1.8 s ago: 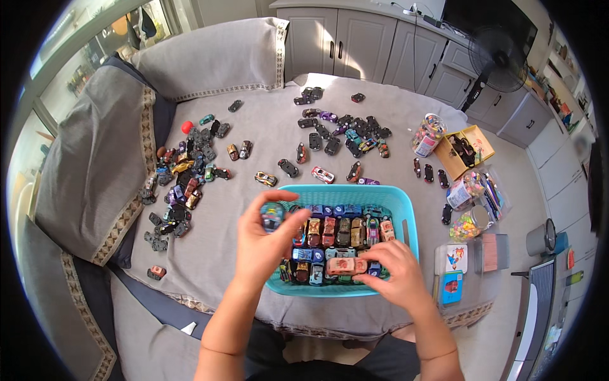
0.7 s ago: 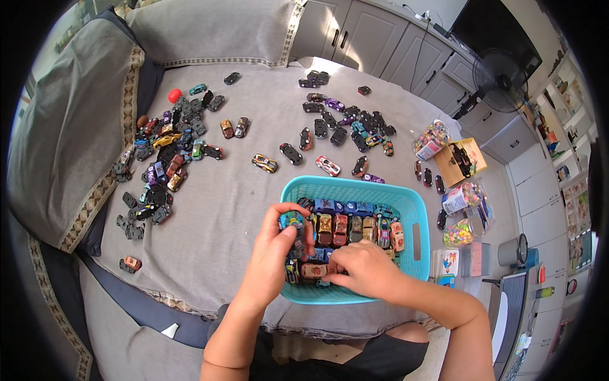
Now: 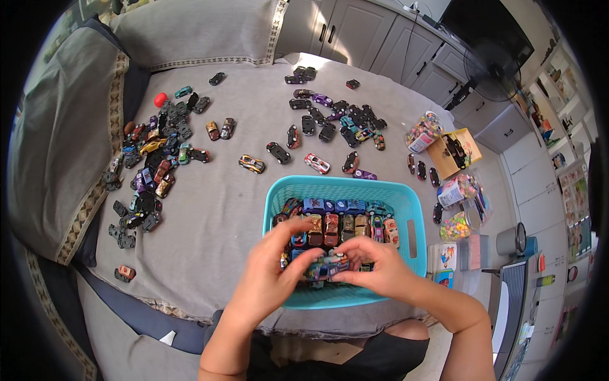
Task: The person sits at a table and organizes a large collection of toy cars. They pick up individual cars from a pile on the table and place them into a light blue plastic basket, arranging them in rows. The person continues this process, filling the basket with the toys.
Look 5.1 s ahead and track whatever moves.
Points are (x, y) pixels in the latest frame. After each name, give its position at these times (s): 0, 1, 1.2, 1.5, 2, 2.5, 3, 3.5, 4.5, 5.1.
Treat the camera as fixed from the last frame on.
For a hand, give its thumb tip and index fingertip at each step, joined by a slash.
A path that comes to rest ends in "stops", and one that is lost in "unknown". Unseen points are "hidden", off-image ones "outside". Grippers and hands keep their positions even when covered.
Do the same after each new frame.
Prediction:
teal multicolored toy car: (326, 266) (308, 289) (307, 290) (305, 289) (313, 291) stops
peach toy car with red decal: (351, 162) (351, 162) (351, 162) (351, 162) (351, 162) (343, 163) hidden hidden (308, 233) (296, 221)
white and red toy race car: (317, 164) (317, 164) (317, 164) (317, 164) (317, 164) (317, 164) (317, 164) (316, 159) (312, 200) (353, 273)
purple toy car with black underside: (327, 132) (327, 132) (327, 132) (327, 132) (327, 132) (327, 132) (340, 146) (330, 150) (303, 160) (303, 160)
left hand: (316, 253)/(307, 229) (315, 253)/(311, 232) (316, 251)/(312, 231) (313, 250)/(310, 231) (291, 233)/(293, 224) (279, 221)/(284, 215) (278, 218)/(283, 211) (273, 218)/(278, 211) (307, 237)/(299, 202) (301, 234)/(293, 204)
right hand: (335, 281)/(336, 254) (321, 293)/(321, 284) (317, 292)/(317, 285) (314, 288)/(323, 278) (373, 189)/(373, 186) (338, 177)/(342, 155) (328, 145)/(341, 121) (324, 173)/(317, 155) (304, 220)/(306, 181) (364, 287)/(364, 266)

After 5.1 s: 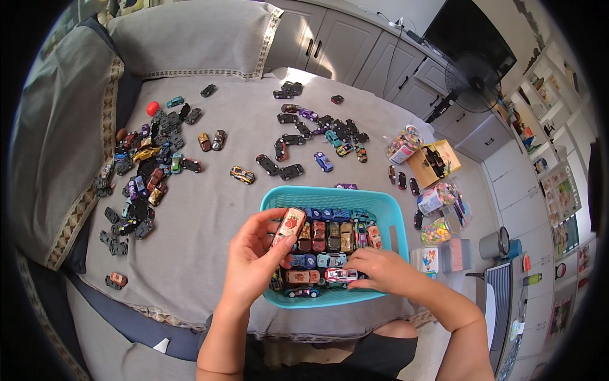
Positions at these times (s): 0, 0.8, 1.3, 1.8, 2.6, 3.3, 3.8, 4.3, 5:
peach toy car with red decal: (289, 227) (318, 253) (346, 280) (332, 288) (330, 287) (330, 287) (330, 287) (330, 287) hidden
purple toy car with black underside: (291, 171) (291, 171) (291, 171) (291, 171) (291, 171) (289, 164) (259, 134) (403, 255) (387, 268)
left hand: (295, 238)/(286, 211) (319, 266)/(316, 244) (327, 274)/(324, 250) (326, 272)/(323, 251) (259, 194)/(238, 164) (272, 175)/(266, 164) (240, 148)/(232, 136) (366, 244)/(346, 257) (359, 275)/(361, 259)
right hand: (352, 289)/(351, 269) (342, 264)/(342, 234) (354, 286)/(353, 270) (345, 291)/(342, 281) (396, 235)/(395, 231) (391, 247)/(394, 240) (389, 249)/(395, 237) (386, 263)/(395, 246) (373, 276)/(378, 256)

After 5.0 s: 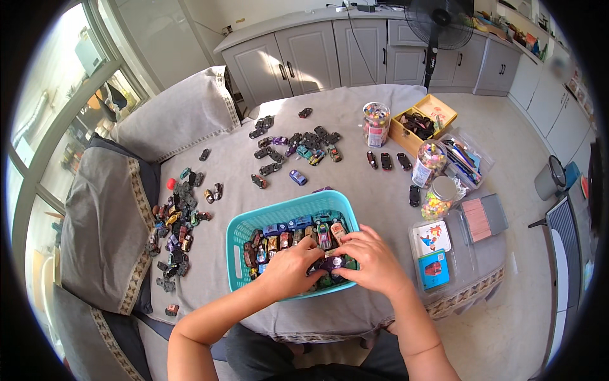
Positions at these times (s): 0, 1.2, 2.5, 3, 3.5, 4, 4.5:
left hand: (323, 273)/(322, 258) (329, 273)/(320, 255) (332, 283)/(330, 269) (337, 285)/(331, 274) (336, 284)/(327, 275) (330, 281)/(332, 274) (316, 209)/(325, 221)
right hand: (337, 272)/(337, 252) (348, 247)/(349, 224) (356, 239)/(357, 232) (355, 240)/(355, 232) unknown

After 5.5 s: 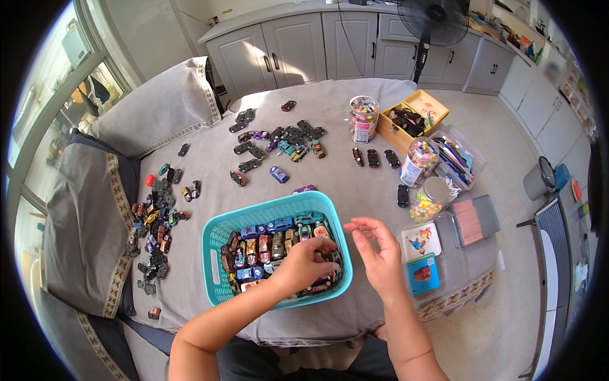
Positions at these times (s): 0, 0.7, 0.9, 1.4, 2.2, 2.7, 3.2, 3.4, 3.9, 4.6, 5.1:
black toy car: (373, 158) (373, 158) (373, 158) (373, 158) (373, 158) (377, 158) (380, 157) (376, 160) (371, 163) (201, 258) (182, 264)
black toy car: (392, 158) (392, 158) (392, 158) (392, 158) (391, 149) (388, 152) (389, 145) (378, 151) (334, 173) (218, 233) (218, 235)
green toy car with black underside: (403, 195) (403, 195) (403, 195) (403, 195) hidden hidden hidden hidden hidden (235, 269) (239, 269)
left hand: (337, 267)/(335, 250) (323, 261)/(331, 235) (326, 268)/(332, 237) (268, 250)/(262, 228) (184, 240)/(181, 228) (187, 243)/(185, 232) (188, 243)/(188, 233) (188, 244)/(187, 234) (190, 244)/(191, 235) (191, 246)/(223, 227) (207, 245)/(228, 236)
right hand: (354, 233)/(355, 222) (357, 231)/(358, 220) (355, 232)/(355, 221) (366, 209)/(371, 193) (382, 161)/(386, 152) (356, 163)/(365, 155) (379, 149)/(392, 142) (375, 156)/(394, 146) (375, 171)/(387, 158) (218, 273)/(218, 259) (206, 274)/(201, 253)

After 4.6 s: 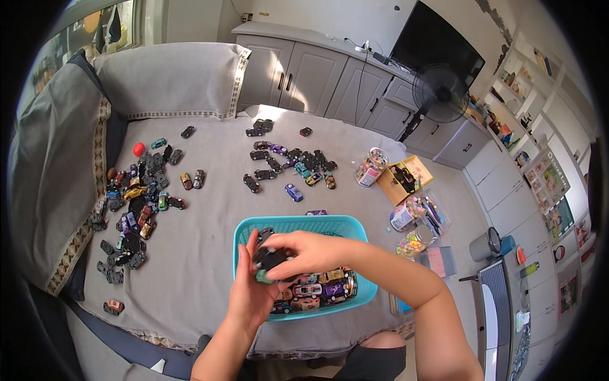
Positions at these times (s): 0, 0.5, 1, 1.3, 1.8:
red and black toy car: hidden hidden (257, 256) (200, 241) (204, 243)
black toy car: (273, 259) (257, 263) (291, 228) (299, 225) (282, 237)
green toy car with black underside: (264, 275) (256, 277) (253, 269) (195, 259) (201, 261)
left hand: (236, 243)/(259, 230) (241, 245)/(269, 240) (250, 249)/(262, 243) (188, 237)/(197, 231) (194, 238)/(201, 232)
right hand: (270, 277)/(258, 262) (258, 277)/(245, 254) (288, 242)/(279, 222) (302, 232)/(300, 226) (293, 243)/(291, 233)

